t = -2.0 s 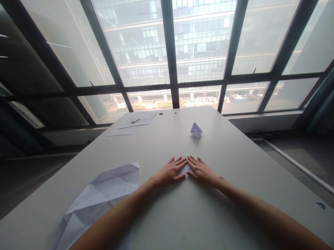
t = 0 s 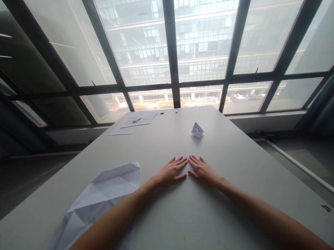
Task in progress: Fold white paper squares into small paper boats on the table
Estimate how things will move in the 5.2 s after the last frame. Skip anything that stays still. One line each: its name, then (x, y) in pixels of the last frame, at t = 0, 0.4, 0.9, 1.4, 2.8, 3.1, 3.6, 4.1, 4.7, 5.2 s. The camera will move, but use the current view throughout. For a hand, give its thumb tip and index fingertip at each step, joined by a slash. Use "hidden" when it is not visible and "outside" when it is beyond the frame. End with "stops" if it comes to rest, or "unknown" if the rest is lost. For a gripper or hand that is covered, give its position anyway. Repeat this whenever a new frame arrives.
right hand: (189, 172)/(188, 158) (189, 171)/(190, 158) (190, 172)/(185, 159) (190, 172)/(187, 159) (190, 171)/(187, 159) (190, 170)/(189, 158) (191, 169)/(192, 156) (191, 170)/(189, 159) (189, 171)/(186, 165) (188, 173)/(186, 169)

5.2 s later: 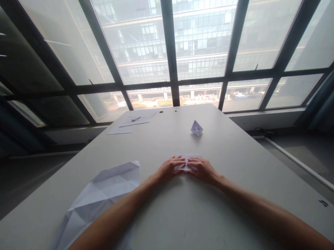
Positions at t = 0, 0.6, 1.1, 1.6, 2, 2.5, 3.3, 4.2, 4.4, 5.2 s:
left hand: (185, 172)/(187, 164) (182, 163)/(184, 155) (186, 171)/(192, 166) (186, 172)/(190, 169) (186, 172)/(188, 158) (186, 172)/(188, 159) (185, 171)/(185, 154) (186, 171)/(189, 160) unknown
right hand: (188, 171)/(185, 167) (192, 166)/(189, 167) (200, 153)/(198, 150) (193, 163)/(189, 158) (190, 168)/(187, 156) (191, 165)/(188, 157) (200, 153)/(202, 141) (192, 166)/(187, 161) (193, 166)/(187, 161) (193, 167)/(185, 159)

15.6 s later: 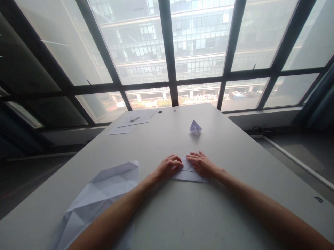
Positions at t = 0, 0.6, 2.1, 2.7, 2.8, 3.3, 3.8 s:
small folded white paper: (187, 171) (189, 170) (186, 165) stops
left hand: (181, 166)/(184, 169) (182, 169)/(190, 170) (184, 173)/(185, 168) (185, 173)/(186, 168) (184, 170)/(186, 168) (178, 162)/(184, 159) (179, 164)/(183, 167)
right hand: (194, 165)/(185, 159) (191, 165)/(190, 163) (191, 173)/(191, 167) (192, 172)/(189, 166) (191, 171)/(189, 167) (194, 161)/(189, 161) (194, 162)/(193, 164)

